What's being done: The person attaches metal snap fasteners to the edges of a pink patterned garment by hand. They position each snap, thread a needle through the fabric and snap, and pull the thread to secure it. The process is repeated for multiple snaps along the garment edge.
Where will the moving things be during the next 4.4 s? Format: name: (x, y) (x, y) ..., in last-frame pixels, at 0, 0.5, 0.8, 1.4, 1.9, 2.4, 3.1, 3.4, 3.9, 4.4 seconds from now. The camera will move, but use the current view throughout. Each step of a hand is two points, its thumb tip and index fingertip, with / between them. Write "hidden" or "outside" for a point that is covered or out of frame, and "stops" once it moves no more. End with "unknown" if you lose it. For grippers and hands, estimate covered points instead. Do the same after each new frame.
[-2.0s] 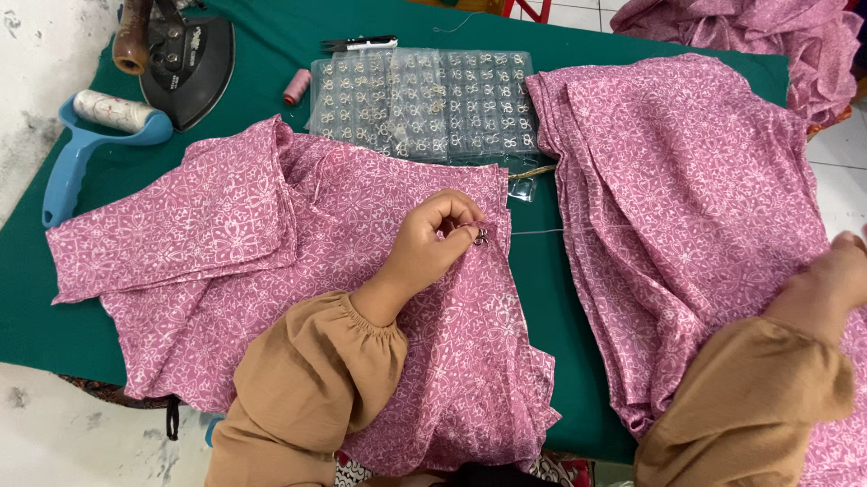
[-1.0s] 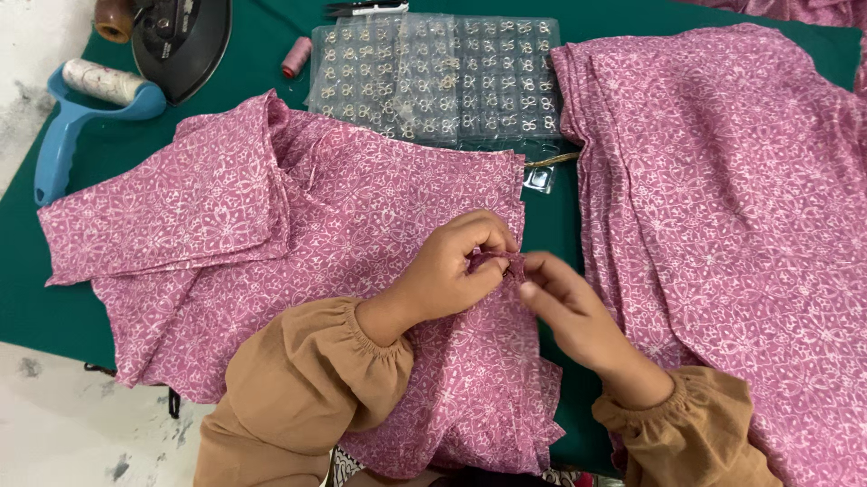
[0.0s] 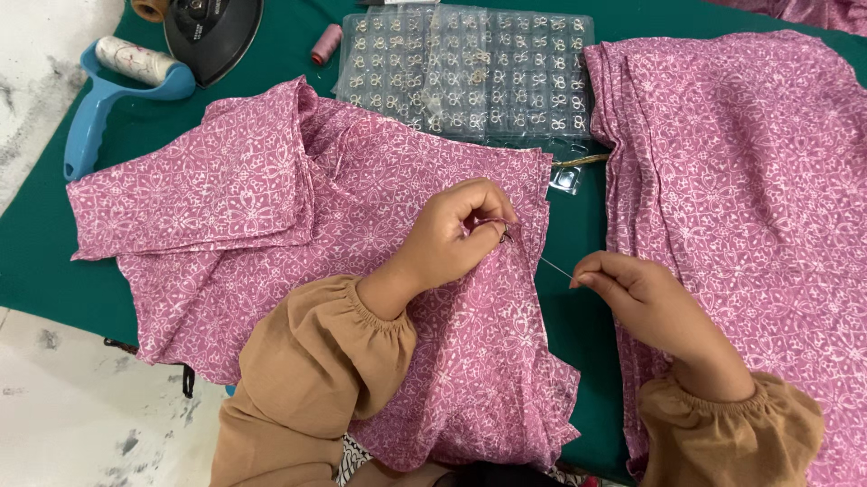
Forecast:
small metal bow-shaped fastener: (505, 235) (505, 235) (510, 245) (529, 284) (529, 288) (529, 292) (525, 287) stops
sewing needle with pink thread: (558, 269) (560, 267) (698, 229) (533, 275) (537, 284) stops
left hand: (498, 228)/(490, 229) (498, 228)/(489, 228) (504, 238)/(494, 238) (520, 277)/(517, 270) (530, 282)/(524, 279) (526, 281)/(519, 279) (530, 286)/(521, 280) (524, 272)/(513, 267) stops
right hand: (584, 280)/(573, 281) (588, 279)/(579, 268) (679, 233)/(687, 228) (530, 302)/(531, 271) (530, 303)/(525, 301) (536, 301)/(537, 305) (534, 303)/(531, 303) (549, 287)/(536, 303) (538, 298)/(532, 301) (538, 297)/(530, 298)

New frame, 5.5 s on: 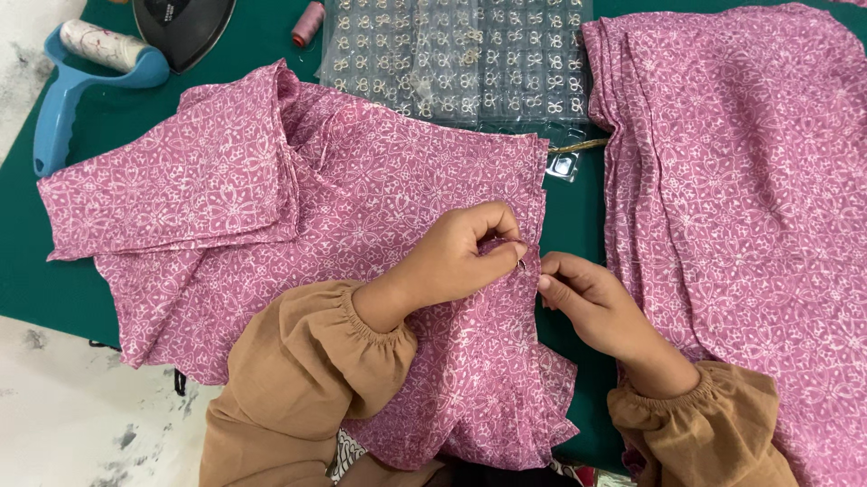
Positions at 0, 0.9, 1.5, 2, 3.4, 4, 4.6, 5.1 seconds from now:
sewing needle with pink thread: (536, 273) (529, 268) (536, 252) (542, 273) (539, 274) (641, 237) hidden hidden
left hand: (520, 251)/(511, 249) (527, 260)/(516, 256) (534, 258)/(528, 246) (537, 267)/(525, 264) (530, 263)/(513, 265) (523, 248)/(507, 250) (523, 244)/(502, 251) (512, 250)/(494, 256)
right hand: (539, 283)/(534, 291) (531, 278)/(532, 275) (526, 288)/(525, 292) (537, 280)/(533, 284) (547, 282)/(540, 283) (658, 240)/(650, 236) outside outside

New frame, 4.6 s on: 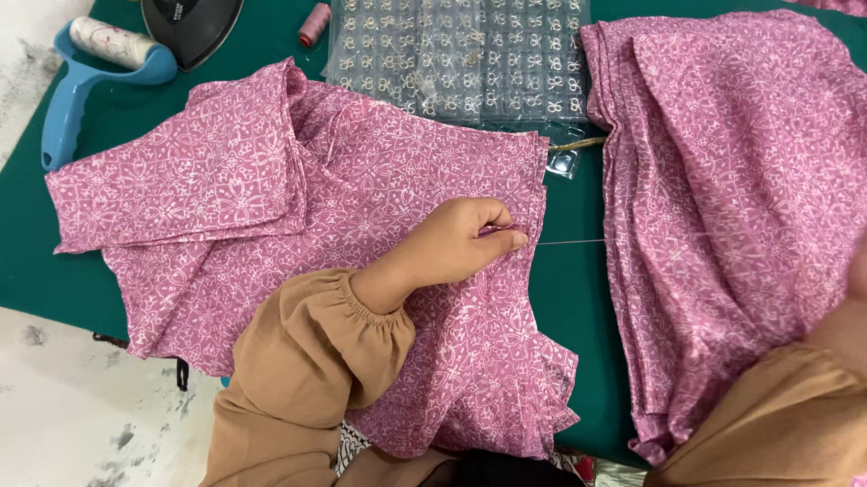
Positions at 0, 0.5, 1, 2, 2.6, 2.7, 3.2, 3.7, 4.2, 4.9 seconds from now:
sewing needle with pink thread: hidden hidden (810, 210) (531, 257) stops
left hand: (524, 239)/(503, 246) (514, 245)/(495, 252) (516, 249)/(496, 256) (521, 256)/(503, 264) stops
right hand: (866, 202)/(856, 199) (862, 239)/(860, 236) (808, 187)/(805, 187) (547, 258)/(538, 252) (547, 258)/(537, 254) (547, 259)/(537, 254) stops

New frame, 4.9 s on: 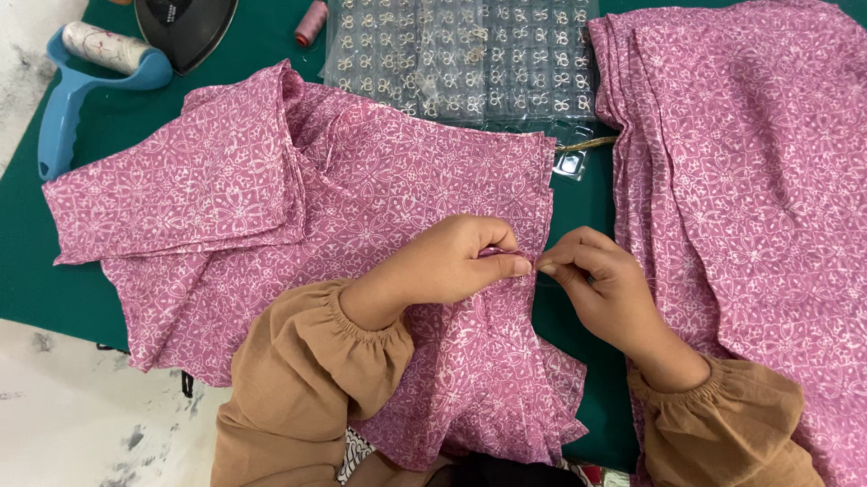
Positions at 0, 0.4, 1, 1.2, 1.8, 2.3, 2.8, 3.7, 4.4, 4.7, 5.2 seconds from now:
right hand: (551, 267)/(542, 264) (545, 271)/(540, 270) (545, 270)/(539, 269) (544, 270)/(539, 270) (539, 275)/(537, 278) (539, 274)/(534, 280) (538, 276)/(533, 281) (539, 276)/(534, 281) (539, 277)/(536, 282) (538, 278)/(535, 282) (539, 280)/(544, 248)

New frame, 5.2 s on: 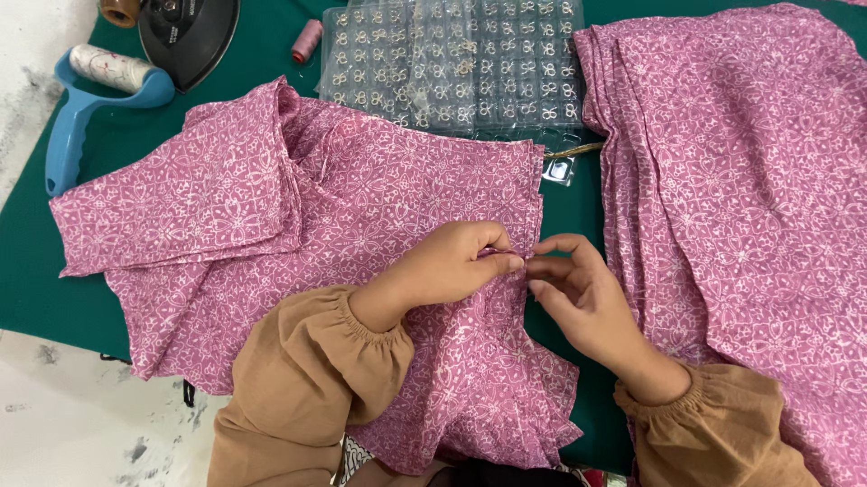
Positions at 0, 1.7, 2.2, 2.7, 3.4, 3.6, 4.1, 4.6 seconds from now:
small metal bow-shaped fastener: hidden (513, 251) (510, 247) (511, 250) (506, 288) stops
sewing needle with pink thread: (526, 254) (103, 157) hidden hidden (507, 280) (512, 288) (509, 291) (488, 235)
left hand: (517, 265)/(508, 264) (130, 166)/(156, 164) unknown
right hand: (534, 284)/(537, 253) (533, 261)/(546, 250) (527, 256)/(541, 245) (527, 258)/(541, 245) (524, 301)/(538, 283) (527, 306)/(542, 285) (520, 317)/(517, 307) (523, 309)/(511, 300)

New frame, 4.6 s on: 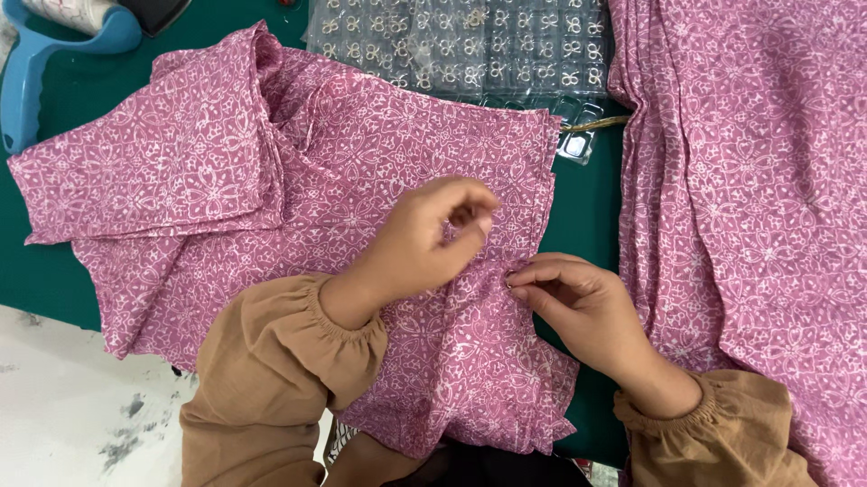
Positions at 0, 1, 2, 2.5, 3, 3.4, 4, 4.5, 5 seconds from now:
pink patterned garment: (368, 219) (367, 217) (367, 216) (366, 217) (367, 213) (367, 212) (374, 247) (369, 224) (371, 224)
sewing needle with pink thread: (490, 216) (508, 297) (502, 310) (510, 296) (519, 282) (511, 288) (412, 160) (159, 43) (51, 71)
left hand: (490, 227)/(499, 214) (479, 337)/(503, 343) (483, 333)/(506, 339) (510, 323)/(487, 278) (507, 285)/(516, 279) (505, 286)/(507, 285) (406, 153)/(415, 104) (159, 46)/(177, 25) (18, 44)/(31, 24)
right hand: (522, 294)/(511, 284) (529, 298)/(515, 283) (530, 298)/(514, 283) (525, 300)/(517, 285) (511, 331)/(506, 317) (508, 340)/(498, 327) (518, 304)/(505, 291) (522, 301)/(510, 290) (526, 298)/(514, 287)

